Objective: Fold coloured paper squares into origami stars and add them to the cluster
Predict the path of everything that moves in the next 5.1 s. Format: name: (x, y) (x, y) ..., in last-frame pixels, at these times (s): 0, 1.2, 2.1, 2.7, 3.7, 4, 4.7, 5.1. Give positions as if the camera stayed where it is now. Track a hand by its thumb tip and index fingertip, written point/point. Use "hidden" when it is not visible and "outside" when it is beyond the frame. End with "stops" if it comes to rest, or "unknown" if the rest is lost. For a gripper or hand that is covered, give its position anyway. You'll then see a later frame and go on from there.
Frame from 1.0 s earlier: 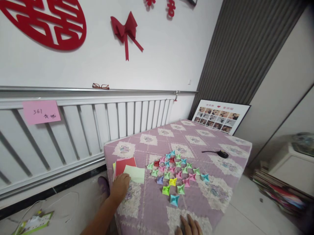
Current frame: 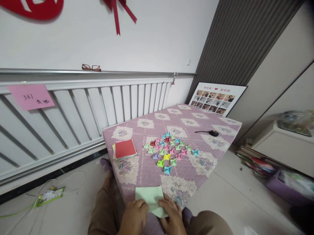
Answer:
left hand: (144, 210)/(149, 209) (144, 215)/(146, 203) (142, 213)/(147, 202) (133, 213)/(140, 199) (134, 203)/(139, 199) (134, 207)/(139, 206) (135, 196)/(134, 201) (134, 197)/(133, 200)
right hand: (164, 216)/(157, 204) (160, 198)/(161, 187) (141, 214)/(137, 193) (156, 219)/(155, 195) (147, 205)/(146, 207) (150, 208)/(147, 209) (149, 200)/(150, 206) (149, 199)/(150, 204)

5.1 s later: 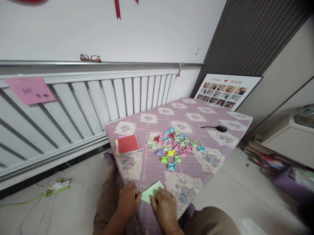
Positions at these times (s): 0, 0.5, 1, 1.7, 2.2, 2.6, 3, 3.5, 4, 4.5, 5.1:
left hand: (138, 193)/(137, 196) (144, 199)/(147, 196) (141, 208)/(147, 199) (135, 204)/(138, 197) (145, 199)/(145, 199) (145, 198)/(146, 196) (144, 190)/(148, 190) (145, 207)/(147, 193) (147, 211)/(153, 202) (143, 197)/(144, 199) (142, 193)/(140, 196)
right hand: (153, 196)/(155, 200) (153, 196)/(155, 201) (151, 201)/(147, 199) (157, 209)/(152, 203) (156, 205)/(154, 205) (155, 200)/(155, 204) (154, 198)/(153, 202) (158, 194)/(160, 194) (160, 198)/(157, 201) (157, 204)/(156, 206) (156, 196)/(157, 200)

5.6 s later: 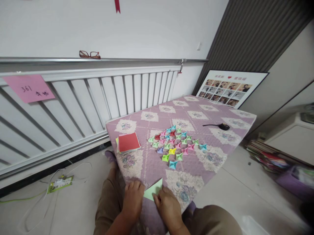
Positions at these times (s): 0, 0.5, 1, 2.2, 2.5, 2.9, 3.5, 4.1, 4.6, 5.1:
light green paper square: (154, 190) (155, 190) (155, 191) (150, 212) (144, 227) (140, 233) outside outside (147, 228) (156, 226)
left hand: (143, 191)/(145, 191) (152, 214)/(156, 197) (152, 214)/(157, 200) (145, 219)/(147, 209) outside/(143, 234) outside/(139, 231) outside outside outside/(152, 222) (150, 222)/(153, 213)
right hand: (157, 194)/(158, 199) (161, 195)/(162, 190) (162, 192)/(161, 191) (146, 224)/(145, 218) outside/(141, 232) (157, 234)/(155, 232) outside outside (155, 234)/outside (163, 224)/(160, 217)

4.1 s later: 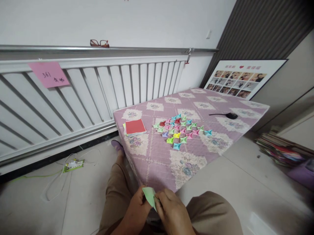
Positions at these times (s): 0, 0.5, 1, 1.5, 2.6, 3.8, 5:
light green paper square: (150, 196) (153, 188) (161, 189) (160, 181) (158, 181) stops
left hand: (154, 199)/(154, 195) (158, 196)/(158, 184) (156, 185)/(159, 180) (155, 175)/(156, 174) (155, 181)/(158, 175) (153, 195)/(159, 188) (151, 185)/(155, 182)
right hand: (158, 197)/(156, 202) (161, 192)/(159, 195) (168, 187)/(165, 182) (165, 177)/(163, 174) (168, 184)/(160, 177) (156, 192)/(153, 171) (162, 187)/(158, 181)

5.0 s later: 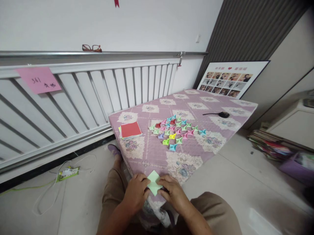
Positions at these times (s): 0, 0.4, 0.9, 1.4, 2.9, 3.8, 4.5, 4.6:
left hand: (148, 188)/(151, 185) (148, 188)/(151, 184) (148, 183)/(152, 184) (147, 180)/(148, 183) (146, 177)/(146, 175) (150, 192)/(156, 180) (150, 178)/(154, 176) (150, 177)/(154, 175)
right hand: (159, 190)/(155, 184) (157, 190)/(155, 184) (158, 191)/(156, 184) (158, 180)/(159, 184) (160, 176)/(161, 179) (164, 187)/(155, 183) (162, 186)/(156, 183) (161, 185)/(156, 182)

